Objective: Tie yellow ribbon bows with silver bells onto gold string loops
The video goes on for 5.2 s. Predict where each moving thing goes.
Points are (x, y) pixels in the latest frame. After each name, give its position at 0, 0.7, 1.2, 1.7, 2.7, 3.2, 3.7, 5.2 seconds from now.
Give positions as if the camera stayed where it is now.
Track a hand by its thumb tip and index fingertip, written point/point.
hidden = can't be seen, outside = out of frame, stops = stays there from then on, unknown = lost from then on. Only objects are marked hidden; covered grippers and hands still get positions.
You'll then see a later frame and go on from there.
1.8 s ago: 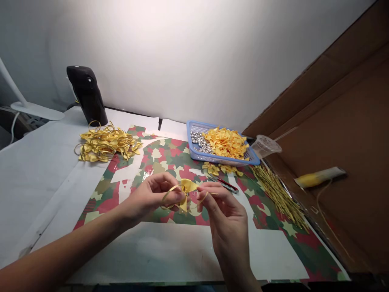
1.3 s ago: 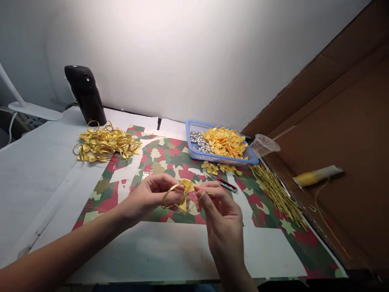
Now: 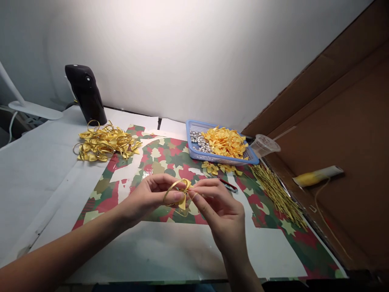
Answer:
yellow ribbon bow with gold loop: (184, 193) (184, 196) (183, 197) (183, 199) (184, 198) (185, 199) (185, 199) (183, 203)
needle with yellow thread: (190, 191) (190, 196) (189, 197) (189, 198) (189, 197) (189, 198) (189, 199) (181, 197)
left hand: (184, 196)/(182, 189) (184, 199)/(185, 193) (183, 200)/(183, 194) (184, 201)/(185, 197) (184, 201)/(188, 196) (186, 203)/(189, 199) (186, 202)/(187, 198) (183, 198)/(172, 197)
right hand: (193, 193)/(190, 195) (199, 199)/(189, 197) (198, 199)/(187, 197) (199, 201)/(187, 199) (200, 200)/(188, 199) (200, 202)/(187, 199) (198, 201)/(189, 202) (187, 198)/(182, 200)

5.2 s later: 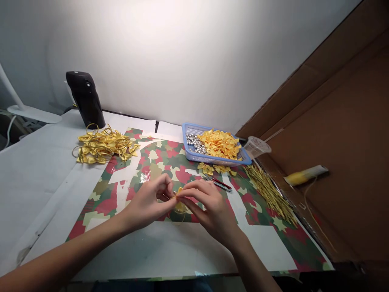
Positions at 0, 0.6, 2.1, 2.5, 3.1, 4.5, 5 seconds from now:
yellow ribbon bow with gold loop: (180, 202) (179, 203) (180, 205) (180, 204) (180, 203) (174, 184) (167, 178)
needle with yellow thread: (177, 196) (186, 191) hidden hidden (296, 148) (186, 209) (221, 207)
left hand: (180, 197)/(170, 196) (183, 201)/(168, 196) (180, 206)/(171, 201) (180, 205)/(171, 200) (180, 204)/(174, 203) (175, 184)/(160, 185) (169, 179)/(154, 180)
right hand: (184, 197)/(179, 199) (190, 190)/(189, 193) unknown

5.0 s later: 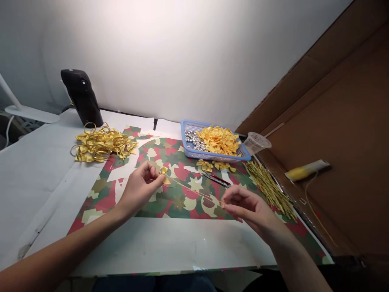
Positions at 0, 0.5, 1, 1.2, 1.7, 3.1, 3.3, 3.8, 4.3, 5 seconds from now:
yellow ribbon bow with gold loop: (164, 175) (166, 171) (165, 169) (165, 169) (164, 168) (167, 174) (172, 177) (169, 173) (170, 173) (172, 179)
needle with yellow thread: (218, 203) (174, 202) (170, 192) (169, 192) (167, 190) (264, 185) (221, 191) (201, 187) (250, 193) (282, 193)
left hand: (166, 176)/(151, 178) (164, 173)/(152, 179) (162, 173)/(150, 179) (162, 173)/(151, 180) (162, 173)/(150, 179) (168, 176)/(154, 180) (172, 180)/(161, 181) (170, 174)/(160, 176) (172, 176)/(172, 170) (172, 181)/(177, 171)
right hand: (224, 204)/(223, 201) (173, 203)/(174, 190) (174, 191)/(173, 195) (172, 193)/(172, 191) (170, 190)/(170, 194) (265, 180)/(271, 182) (225, 192)/(224, 188) (203, 186)/(201, 191) (260, 196)/(257, 197) (288, 196)/(294, 192)

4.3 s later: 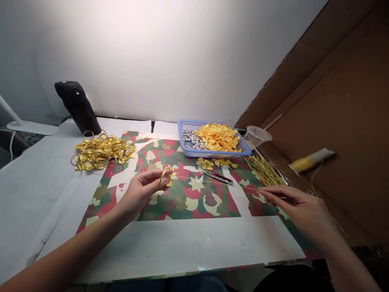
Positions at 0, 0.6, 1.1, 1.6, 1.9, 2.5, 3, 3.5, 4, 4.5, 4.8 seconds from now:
yellow ribbon bow with gold loop: (168, 176) (171, 181) (168, 180) (173, 181) (178, 185) (180, 186) stops
needle with yellow thread: (252, 189) (283, 187) (289, 206) (300, 241) (187, 194) (187, 188) stops
left hand: (170, 178)/(170, 173) (171, 183)/(175, 173) (168, 182)/(174, 174) (173, 185)/(175, 174) (177, 188)/(178, 178) (179, 189)/(180, 178) stops
right hand: (262, 192)/(259, 192) (290, 191)/(296, 186) unknown

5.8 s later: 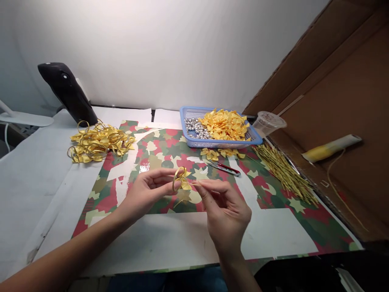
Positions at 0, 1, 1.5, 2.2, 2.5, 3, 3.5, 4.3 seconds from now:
yellow ribbon bow with gold loop: (184, 179) (183, 180) (182, 179) (182, 179) (182, 180) (180, 178) (183, 186) (184, 188)
needle with yellow thread: (191, 182) (190, 181) (189, 181) (188, 179) (188, 180) (187, 179) (189, 188) (191, 190)
left hand: (182, 182)/(183, 170) (182, 183)/(182, 171) (180, 183)/(177, 179) (180, 183)/(181, 177) (180, 183)/(180, 178) (179, 181)/(179, 175) (182, 187)/(184, 184) (184, 188)/(186, 185)
right hand: (197, 186)/(198, 187) (195, 184)/(196, 186) (195, 180)/(197, 186) (193, 177)/(195, 183) (192, 179)/(194, 183) (190, 180)/(192, 182) (193, 189)/(188, 190) (200, 191)/(190, 192)

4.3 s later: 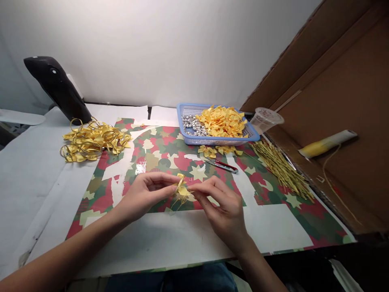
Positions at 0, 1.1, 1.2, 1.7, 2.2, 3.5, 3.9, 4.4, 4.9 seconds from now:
yellow ribbon bow with gold loop: (181, 187) (182, 186) (182, 186) (182, 187) (183, 189) (178, 191) (182, 205) (179, 208) (175, 186)
needle with yellow thread: (188, 189) (187, 190) (188, 190) (188, 190) (189, 191) (187, 201) hidden hidden hidden
left hand: (181, 187)/(182, 183) (179, 188)/(182, 184) (180, 188)/(183, 184) (180, 190)/(182, 183) (181, 191)/(184, 185) (178, 196)/(179, 188) (181, 207)/(185, 202) (178, 209)/(183, 205) (174, 188)/(178, 180)
right hand: (197, 189)/(187, 190) (195, 191)/(186, 194) (195, 190)/(186, 193) (193, 191)/(187, 193) (193, 192)/(187, 193) (192, 205)/(188, 204) (187, 210)/(192, 205) (180, 212)/(177, 187) (187, 203)/(181, 183)

